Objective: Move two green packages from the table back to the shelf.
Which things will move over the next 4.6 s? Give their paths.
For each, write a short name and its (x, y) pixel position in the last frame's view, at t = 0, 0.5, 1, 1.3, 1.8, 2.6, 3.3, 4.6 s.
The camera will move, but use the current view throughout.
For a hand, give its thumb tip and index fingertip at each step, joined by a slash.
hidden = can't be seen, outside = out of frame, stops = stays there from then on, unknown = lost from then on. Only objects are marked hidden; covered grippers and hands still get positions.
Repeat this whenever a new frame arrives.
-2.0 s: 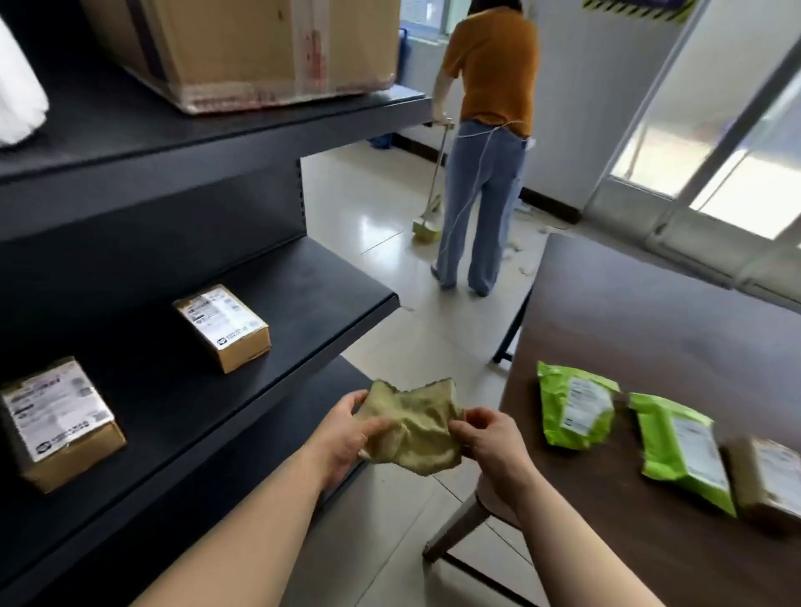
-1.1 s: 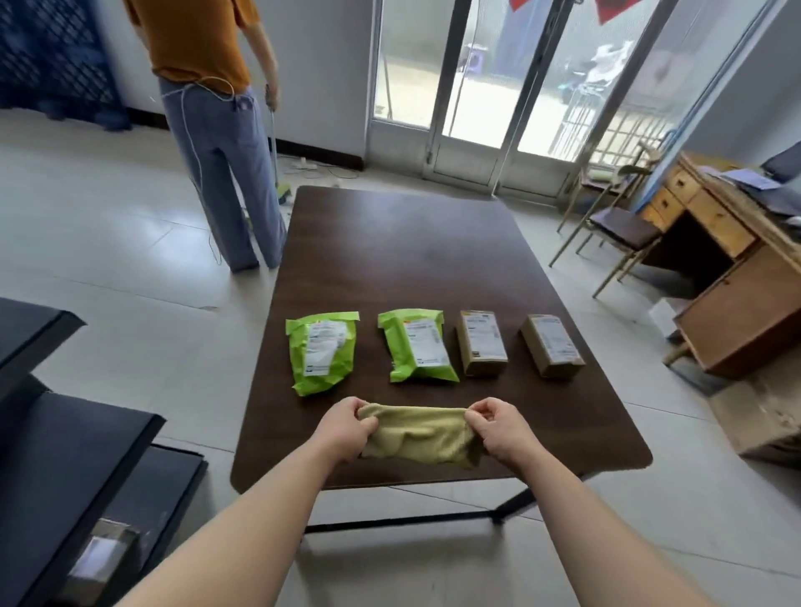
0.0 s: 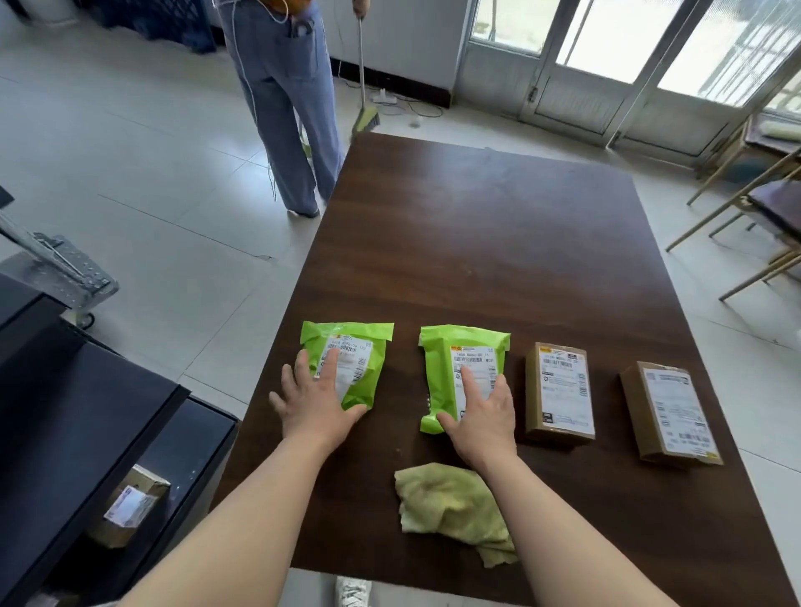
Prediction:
crumpled green mailer package: (344, 362) (345, 363) (340, 356) (326, 347) (232, 428) outside hidden outside
flat green mailer package: (464, 373) (464, 377) (457, 371) (450, 368) (397, 377) outside outside outside
left hand: (366, 399)/(328, 343) (356, 398)/(345, 344) (337, 384)/(336, 333) (329, 375)/(317, 322) (257, 457)/(209, 403) outside unknown
right hand: (440, 407)/(467, 362) (441, 402)/(459, 360) (438, 397)/(450, 356) (433, 395)/(446, 353) (389, 418)/(387, 365) outside outside outside

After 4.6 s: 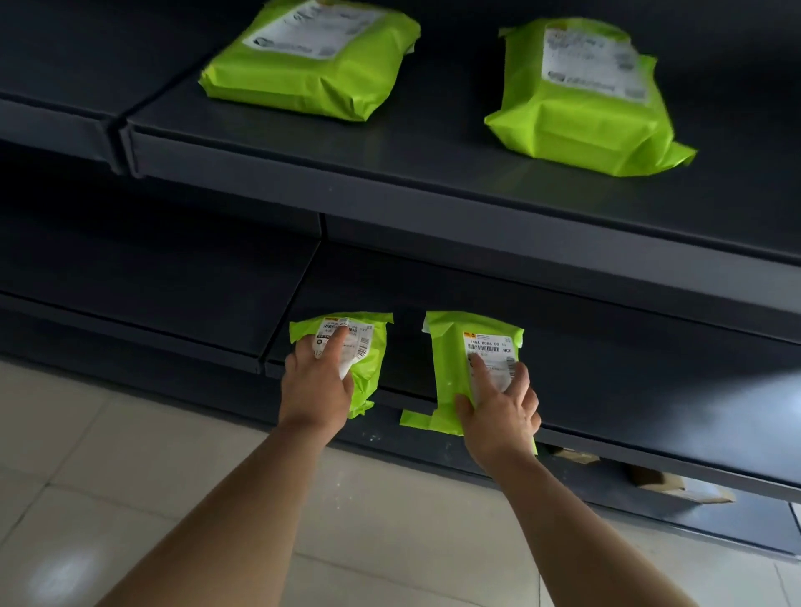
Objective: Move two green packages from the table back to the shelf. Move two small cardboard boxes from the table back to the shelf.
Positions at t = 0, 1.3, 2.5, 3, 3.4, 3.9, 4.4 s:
crumpled green mailer package: (343, 354) (360, 309) (353, 307) stops
flat green mailer package: (476, 367) (472, 336) (466, 335) stops
left hand: (346, 370)/(336, 321) (366, 330)/(357, 291) (523, 367)/(521, 348) outside unknown
right hand: (461, 391)/(475, 349) (450, 350)/(469, 320) (634, 404)/(628, 361) unknown

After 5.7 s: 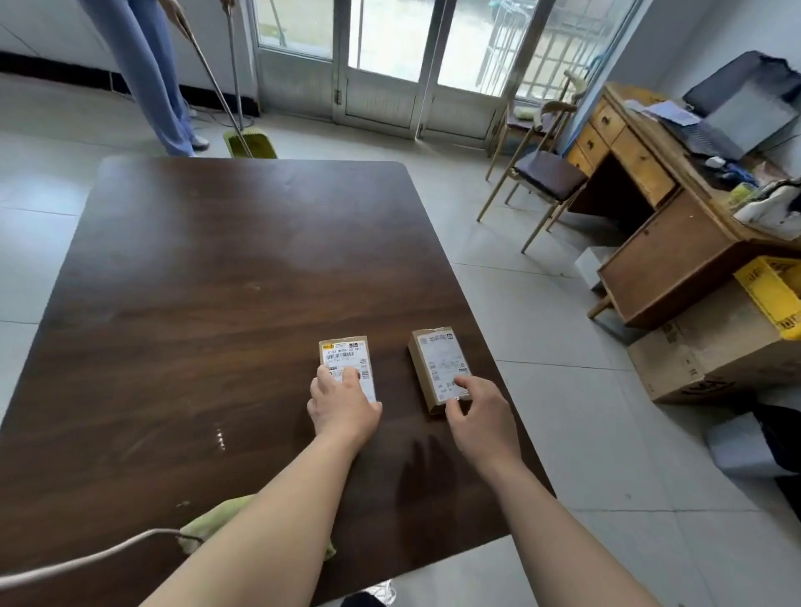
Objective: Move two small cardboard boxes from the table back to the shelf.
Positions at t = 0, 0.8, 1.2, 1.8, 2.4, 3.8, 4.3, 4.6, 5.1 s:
small cardboard box with yellow-marked label: (347, 372) (339, 363) (318, 359) (175, 402) outside outside outside outside outside
small cardboard box with white label: (439, 368) (439, 356) (426, 351) (318, 332) outside outside outside outside outside
left hand: (378, 396)/(352, 371) (373, 387)/(345, 365) (352, 381)/(323, 362) (230, 416)/(175, 415) outside outside outside outside outside
right hand: (450, 395)/(455, 372) (416, 382)/(440, 337) (408, 379)/(424, 331) (303, 377)/(308, 310) outside outside outside outside outside

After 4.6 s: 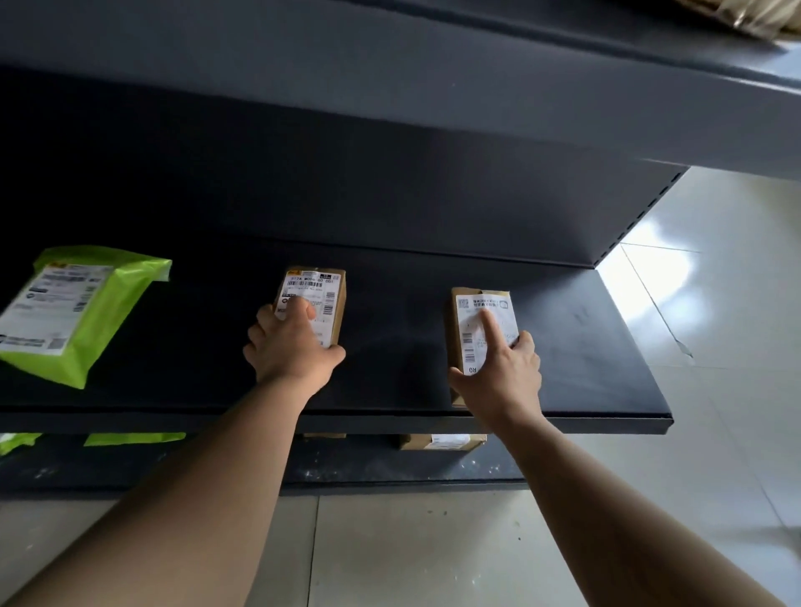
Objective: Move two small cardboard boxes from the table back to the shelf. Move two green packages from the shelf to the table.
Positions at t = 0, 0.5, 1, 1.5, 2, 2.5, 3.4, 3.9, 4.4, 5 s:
small cardboard box with white label: (483, 337) (480, 321) (476, 318) (477, 325) stops
small green mailer package: (15, 442) (15, 442) (15, 442) (15, 442) (15, 442) (15, 442) (15, 442) (15, 442) (17, 401) (32, 396)
green mailer package with pointed corner: (134, 438) (134, 438) (134, 438) (134, 438) (134, 438) (134, 438) (134, 438) (134, 438) (134, 438) (137, 405)
left hand: (337, 350)/(307, 313) (341, 348)/(310, 308) (342, 342)/(311, 307) (327, 333)/(303, 314) (200, 426)/(204, 419) outside outside outside (24, 436)/outside (29, 425)/(17, 389)
right hand: (451, 363)/(485, 307) (448, 344)/(480, 295) (440, 328)/(481, 287) (453, 342)/(478, 290) (434, 387)/(431, 332) outside/(44, 422) outside (14, 481)/(35, 449) (74, 444)/(79, 419) (103, 419)/(131, 375)

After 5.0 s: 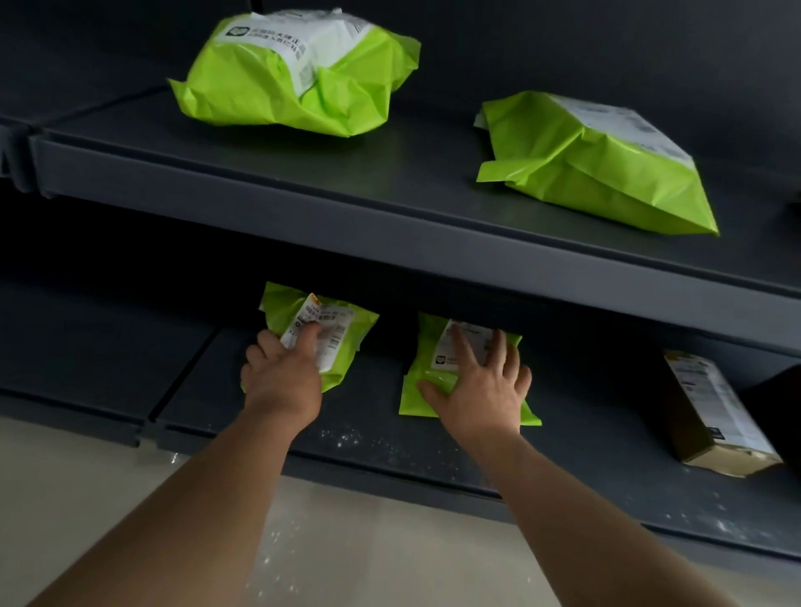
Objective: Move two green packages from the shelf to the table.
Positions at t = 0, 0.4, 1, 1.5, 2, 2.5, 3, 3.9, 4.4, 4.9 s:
small green mailer package: (315, 335) (315, 334) (299, 380) (465, 441) hidden hidden hidden hidden hidden hidden
green mailer package with pointed corner: (466, 367) (466, 368) (509, 425) outside hidden hidden hidden hidden hidden hidden
left hand: (314, 372)/(312, 320) (314, 372)/(308, 319) (298, 435)/(283, 359) outside/(409, 378) unknown
right hand: (421, 378)/(457, 324) (443, 384)/(447, 336) (527, 472)/(495, 402) unknown

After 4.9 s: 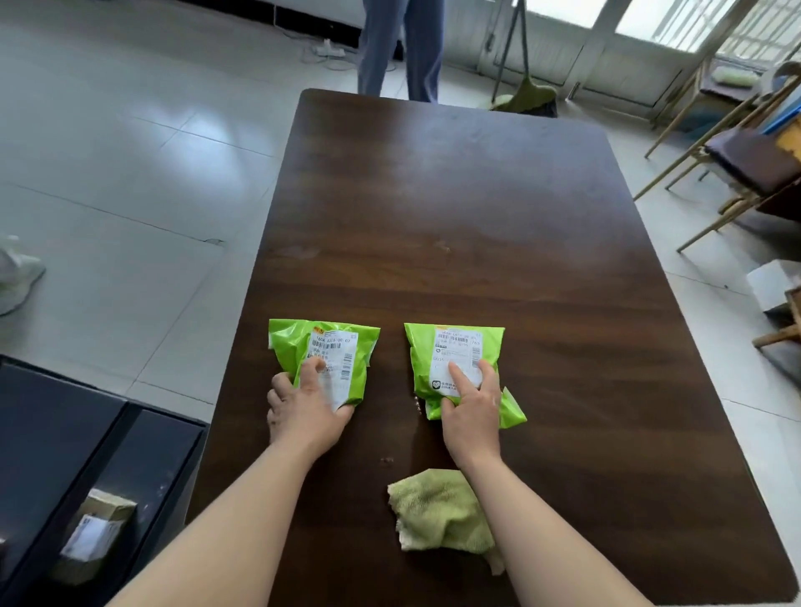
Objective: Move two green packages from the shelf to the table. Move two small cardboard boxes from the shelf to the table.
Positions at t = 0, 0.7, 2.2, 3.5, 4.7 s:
small green mailer package: (323, 362) (329, 379) hidden hidden hidden
cardboard box with printed drawing: (93, 536) (93, 536) (93, 536) (93, 536) (73, 535)
left hand: (351, 402)/(315, 359) (281, 417)/(279, 404) outside outside outside
right hand: (450, 397)/(450, 364) (417, 397)/(417, 356) outside outside/(50, 602) (55, 595)/(54, 536)

